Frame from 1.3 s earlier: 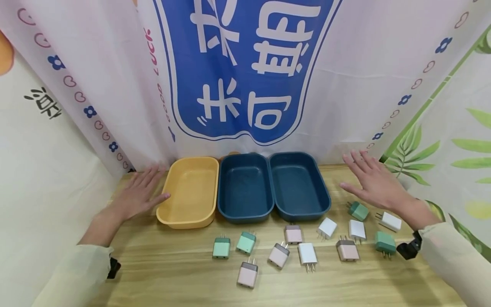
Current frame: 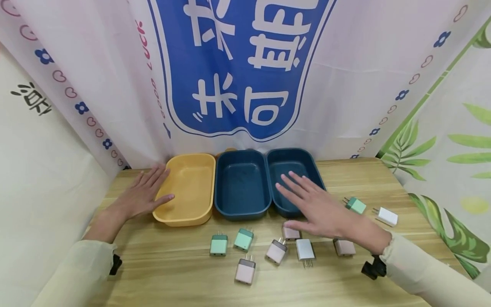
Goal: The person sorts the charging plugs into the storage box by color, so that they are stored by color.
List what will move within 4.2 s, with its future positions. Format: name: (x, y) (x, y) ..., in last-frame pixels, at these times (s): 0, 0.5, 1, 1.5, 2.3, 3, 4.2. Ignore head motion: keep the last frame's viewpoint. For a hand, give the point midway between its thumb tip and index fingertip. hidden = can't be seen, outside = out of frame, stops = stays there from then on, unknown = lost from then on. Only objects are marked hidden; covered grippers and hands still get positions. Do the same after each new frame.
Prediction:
green charging plug: (219, 246) (219, 246) (219, 246) (219, 246) (218, 245) (216, 249) (209, 210)
right hand: (273, 204) (247, 232) (226, 248) (215, 246) (212, 245) (208, 249) (202, 209)

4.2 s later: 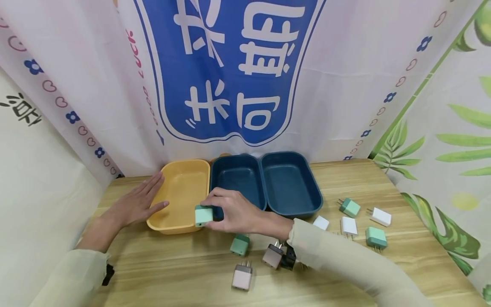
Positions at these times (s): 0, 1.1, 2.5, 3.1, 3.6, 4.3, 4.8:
green charging plug: (203, 216) (194, 190) (197, 199) stops
right hand: (196, 215) (187, 191) (188, 180) (193, 183) (202, 199) (222, 223) (232, 238)

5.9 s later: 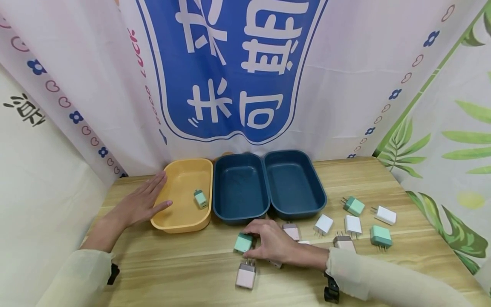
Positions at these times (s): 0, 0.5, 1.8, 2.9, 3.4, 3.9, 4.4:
green charging plug: (243, 243) (244, 243) (227, 230) (207, 197) (203, 186) (202, 181) (201, 178)
right hand: (235, 244) (235, 243) (219, 229) (200, 195) (197, 184) (194, 178) (194, 176)

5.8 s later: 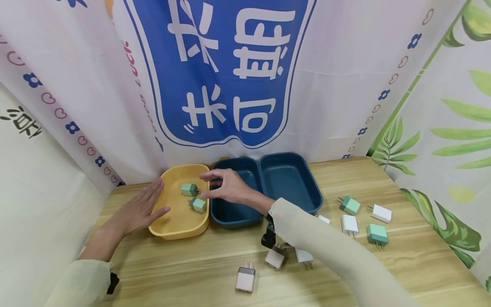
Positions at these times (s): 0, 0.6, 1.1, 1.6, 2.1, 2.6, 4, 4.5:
right hand: (194, 186) (209, 198) (227, 205) (248, 209) (269, 211) (289, 208) (335, 203) (339, 206)

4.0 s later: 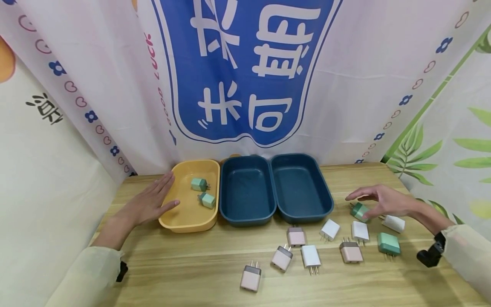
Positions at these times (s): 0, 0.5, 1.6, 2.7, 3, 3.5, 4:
green charging plug: (361, 212) (360, 212) (360, 212) (351, 194) (341, 191) (320, 191) (299, 190)
right hand: (347, 208) (351, 211) (351, 213) (342, 194) (333, 191) (312, 191) (292, 190)

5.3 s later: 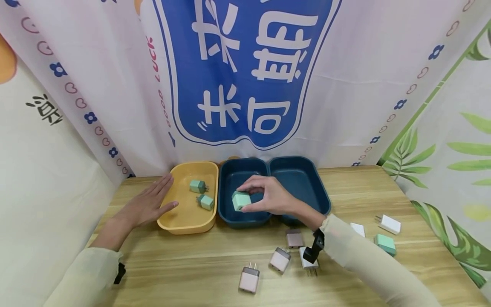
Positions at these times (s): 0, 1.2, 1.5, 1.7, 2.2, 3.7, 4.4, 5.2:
green charging plug: (241, 200) (206, 206) (203, 207) (202, 208) (198, 216) stops
right hand: (233, 201) (196, 207) (193, 207) (191, 208) (191, 206) (218, 215) (242, 221) (280, 223)

